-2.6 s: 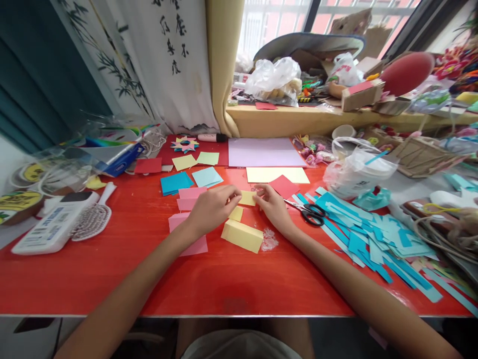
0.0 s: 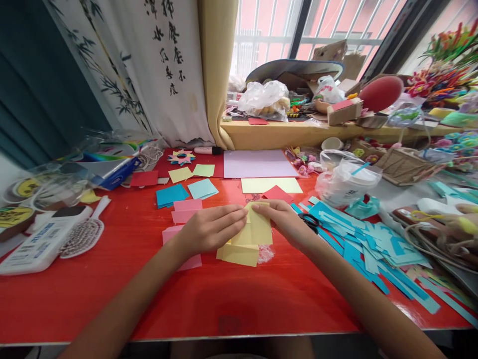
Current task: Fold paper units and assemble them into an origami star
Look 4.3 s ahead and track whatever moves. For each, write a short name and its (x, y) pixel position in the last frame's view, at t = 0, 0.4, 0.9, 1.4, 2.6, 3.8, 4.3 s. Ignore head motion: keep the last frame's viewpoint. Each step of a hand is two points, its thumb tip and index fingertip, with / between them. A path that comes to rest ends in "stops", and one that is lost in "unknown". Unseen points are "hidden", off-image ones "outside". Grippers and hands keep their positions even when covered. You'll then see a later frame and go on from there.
yellow origami paper square: (255, 225) (255, 225) (253, 223) (248, 230) (245, 228) stops
left hand: (237, 226)/(249, 226) (238, 227)/(249, 225) (241, 214)/(244, 213) (242, 214)/(244, 206) (241, 212)/(237, 220) (236, 208)/(235, 217) (238, 207)/(232, 219)
right hand: (251, 205)/(246, 213) (250, 207)/(245, 216) (248, 212)/(242, 199) (241, 221)/(238, 196) (241, 224)/(238, 195) (253, 214)/(237, 208) (249, 214)/(237, 210)

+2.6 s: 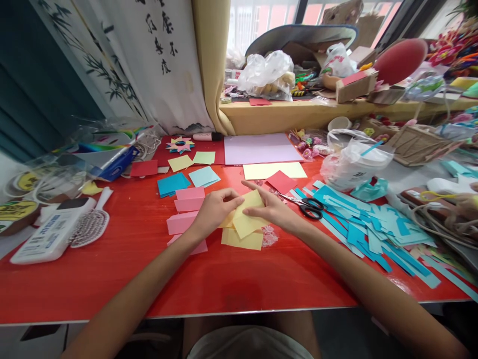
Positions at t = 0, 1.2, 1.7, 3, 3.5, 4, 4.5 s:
yellow origami paper square: (249, 214) (247, 212) (246, 215) (247, 217) (245, 221) (247, 192) (250, 193)
left hand: (244, 198)/(241, 207) (239, 194)/(238, 204) (241, 193)/(235, 206) (243, 205)/(237, 211) (244, 202)/(239, 209) (235, 188)/(230, 194) (244, 198)/(238, 202)
right hand: (244, 210)/(240, 182) (257, 199)/(240, 195) (252, 200)/(240, 196) (245, 200)/(250, 213) (242, 204)/(254, 216) (262, 179)/(256, 188) (245, 204)/(246, 189)

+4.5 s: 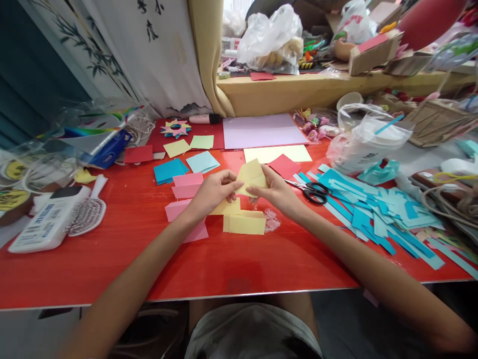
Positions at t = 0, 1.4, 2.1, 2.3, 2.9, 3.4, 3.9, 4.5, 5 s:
yellow origami paper square: (252, 177) (246, 189) (244, 192) (245, 195) (250, 200) (247, 197) (247, 166) (251, 170) (249, 174)
left hand: (245, 182)/(239, 188) (240, 175)/(239, 182) (240, 172)/(236, 185) (242, 176)/(238, 187) (244, 180)/(242, 188) (241, 178)/(239, 186) (234, 170)/(233, 177) (242, 184)/(250, 173) (246, 185)/(246, 177)
right hand: (246, 188)/(247, 173) (261, 181)/(245, 174) (261, 187)/(242, 184) (261, 190)/(243, 187) (247, 187)/(258, 200) (248, 185)/(252, 196) (251, 179)/(245, 176) (250, 182)/(245, 185) (248, 188)/(241, 186)

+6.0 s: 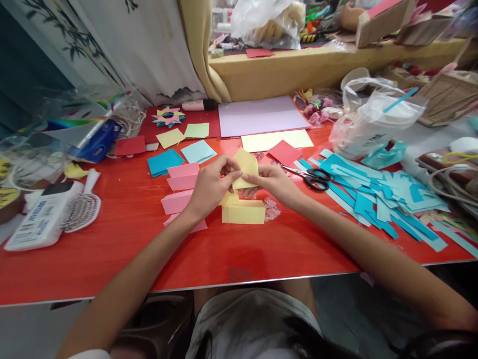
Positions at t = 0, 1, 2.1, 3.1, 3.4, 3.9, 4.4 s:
yellow origami paper square: (246, 168) (252, 160) (244, 170) (250, 177) (249, 176) (249, 176) (247, 173)
left hand: (243, 173)/(239, 173) (246, 174)/(243, 163) (236, 165)/(241, 166) (241, 168)/(248, 169) (242, 170)/(242, 166) stops
right hand: (243, 178)/(238, 181) (249, 168)/(248, 175) (252, 163)/(250, 166) (255, 161)/(251, 163) (255, 165)/(254, 161) (252, 165)/(252, 169) (250, 163)/(245, 173)

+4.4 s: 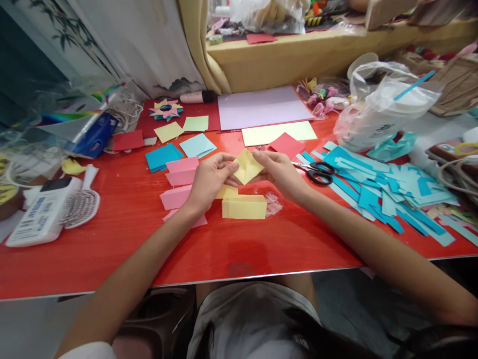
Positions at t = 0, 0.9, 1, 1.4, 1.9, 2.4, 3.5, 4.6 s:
left hand: (242, 163)/(240, 162) (245, 165)/(242, 174) (244, 165)/(242, 175) (241, 166)/(246, 158) (240, 167)/(240, 169) (239, 170)/(240, 171) (244, 166)/(238, 157) (242, 166)/(243, 163)
right hand: (250, 156)/(245, 167) (244, 169)/(246, 158) (244, 169)/(246, 158) (244, 173)/(244, 165) (245, 173)/(241, 165) (243, 173)/(240, 165) (246, 166)/(248, 166) (251, 164)/(249, 162)

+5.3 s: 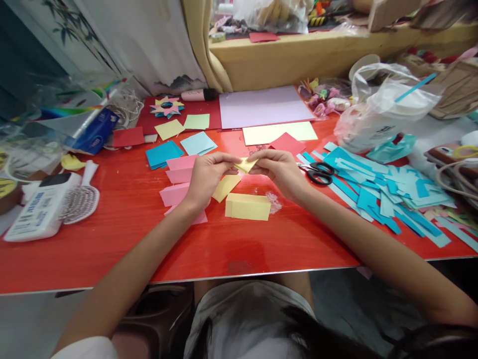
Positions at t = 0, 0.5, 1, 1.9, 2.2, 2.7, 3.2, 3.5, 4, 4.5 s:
yellow origami paper square: (246, 165) (246, 161) (238, 161) (238, 177) (240, 174) (243, 164) (243, 167) (241, 169) (239, 169) (238, 173)
left hand: (234, 163)/(243, 162) (233, 161)/(239, 160) (223, 158)/(232, 159) (237, 161)/(246, 159) (239, 163)/(248, 155) (242, 164)/(241, 169) (242, 162)/(235, 172) stops
right hand: (256, 162)/(250, 160) (257, 159)/(252, 156) (257, 150)/(257, 154) (239, 176)/(247, 187) (241, 171)/(248, 183) (248, 161)/(251, 164) (252, 160)/(249, 156) (246, 166)/(251, 165) (251, 166)/(253, 171) (246, 169)/(246, 172)

